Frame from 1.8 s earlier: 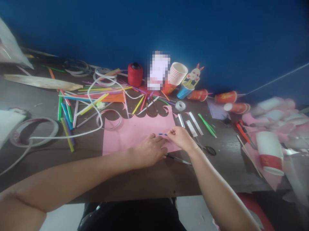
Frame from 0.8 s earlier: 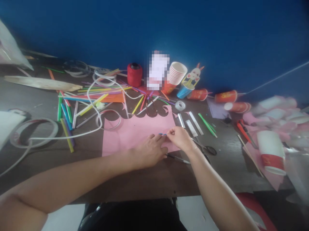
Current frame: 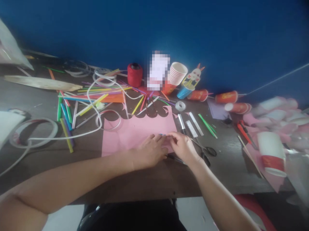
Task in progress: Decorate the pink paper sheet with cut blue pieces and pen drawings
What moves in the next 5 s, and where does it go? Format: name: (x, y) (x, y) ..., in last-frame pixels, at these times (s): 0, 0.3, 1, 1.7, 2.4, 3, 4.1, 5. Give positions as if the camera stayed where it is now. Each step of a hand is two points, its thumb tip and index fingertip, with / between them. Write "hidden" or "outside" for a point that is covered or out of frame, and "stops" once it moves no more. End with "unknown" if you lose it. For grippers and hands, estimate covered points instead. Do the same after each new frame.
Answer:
left hand: (167, 157)/(165, 151) (166, 156)/(170, 146) (165, 158)/(166, 152) (165, 160)/(163, 153) (163, 160)/(162, 155) (163, 160)/(162, 155) (163, 157)/(161, 152) (161, 158)/(160, 152)
right hand: (173, 138)/(167, 136) (173, 139)/(166, 135) (171, 141)/(163, 134) (167, 134)/(164, 133) (163, 136)/(161, 135) (163, 135)/(162, 136) (164, 135)/(159, 135) (167, 135)/(162, 135)

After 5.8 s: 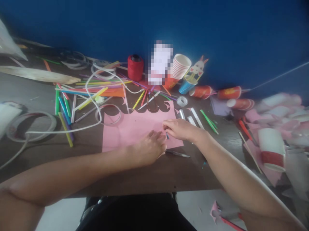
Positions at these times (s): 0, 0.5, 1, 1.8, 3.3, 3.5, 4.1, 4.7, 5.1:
right hand: (169, 130)/(164, 131) (168, 130)/(165, 130) (168, 129)/(166, 129) (167, 130)/(165, 130) (168, 129)/(167, 129) (169, 130)/(168, 130) (170, 132)/(167, 130) (171, 131)/(169, 132) (172, 131)/(171, 130)

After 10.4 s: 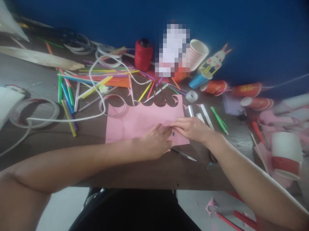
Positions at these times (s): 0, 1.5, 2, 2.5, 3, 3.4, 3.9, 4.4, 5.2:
black pen with clear barrel: (184, 155) (184, 155) (184, 155) (187, 149) (189, 141) (200, 122) (188, 116) (194, 123) (194, 123)
small blue paper piece: hidden (169, 124) (169, 124) (172, 125) (173, 119) (167, 117) (160, 114) (168, 122) (165, 120)
left hand: (171, 150)/(169, 142) (174, 145)/(171, 139) (173, 144)/(171, 139) (173, 145)/(173, 142) (172, 140)/(175, 138) (171, 132)/(173, 126) (167, 113)/(160, 110) (174, 118)/(171, 116) (172, 119)/(169, 122)
right hand: (176, 127)/(169, 126) (184, 127)/(178, 123) (188, 127)/(182, 123) (187, 129)/(181, 122) (190, 128)/(188, 119) (207, 123)/(201, 121) (187, 118)/(186, 110) (177, 126)/(176, 130) (185, 136)/(180, 137)

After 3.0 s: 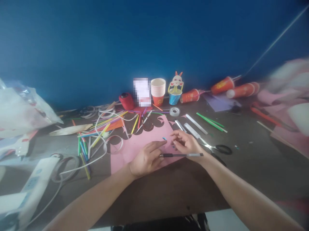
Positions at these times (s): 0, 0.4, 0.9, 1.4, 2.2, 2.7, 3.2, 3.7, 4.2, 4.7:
white glue stick: (192, 131) (192, 131) (192, 131) (192, 131) (192, 131) (191, 129) (163, 150) (150, 156) (161, 148) (163, 142)
black pen with clear barrel: (182, 155) (180, 135) (172, 132) (180, 137) stops
small blue paper piece: (164, 139) (158, 139) (150, 139) (160, 143) (158, 141) (159, 142) (150, 133) (147, 133) (151, 132) (154, 139)
left hand: (162, 159)/(165, 157) (160, 152)/(159, 147) (148, 138)/(144, 137) (156, 140)/(155, 138) (157, 141)/(158, 143) (158, 140)/(158, 143) (145, 134)/(147, 135) (141, 135)/(142, 136) (145, 135)/(146, 138) (150, 139)/(153, 142)
right hand: (175, 143)/(170, 136) (180, 135)/(177, 134) (170, 135)/(167, 129) (162, 145)/(163, 149) (175, 151)/(172, 154) (191, 130)/(190, 126) (163, 152)/(161, 150) (142, 159)/(141, 152) (155, 151)/(151, 146) (155, 145)/(154, 140)

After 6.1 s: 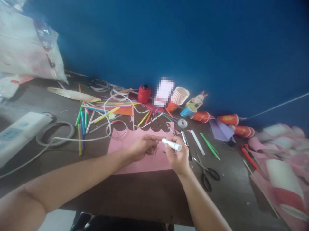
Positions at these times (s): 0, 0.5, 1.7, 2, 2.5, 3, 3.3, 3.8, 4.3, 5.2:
white glue stick: (172, 144) (177, 144) (175, 140) (173, 142) (158, 151) (156, 151) (156, 149) (179, 136) (176, 137) (175, 135)
small blue paper piece: (162, 139) (161, 136) (163, 138) (161, 140) (157, 131) (157, 131) (156, 130) (160, 132) (164, 139) (168, 144)
left hand: (159, 143)/(165, 139) (159, 136)/(162, 137) (160, 136)/(162, 140) (162, 141)/(163, 142) (155, 133)/(156, 135) (156, 134)/(154, 135) (155, 132)/(153, 134) (159, 133)/(157, 136) (164, 139)/(162, 143) (163, 144)/(162, 144)
right hand: (167, 146)/(167, 141) (173, 143)/(173, 142) (171, 140)/(172, 139) (167, 143)/(169, 140) (158, 154)/(155, 145) (154, 154)/(151, 145) (154, 153)/(152, 145) (177, 140)/(175, 134) (170, 140)/(167, 138) (169, 144)/(169, 146)

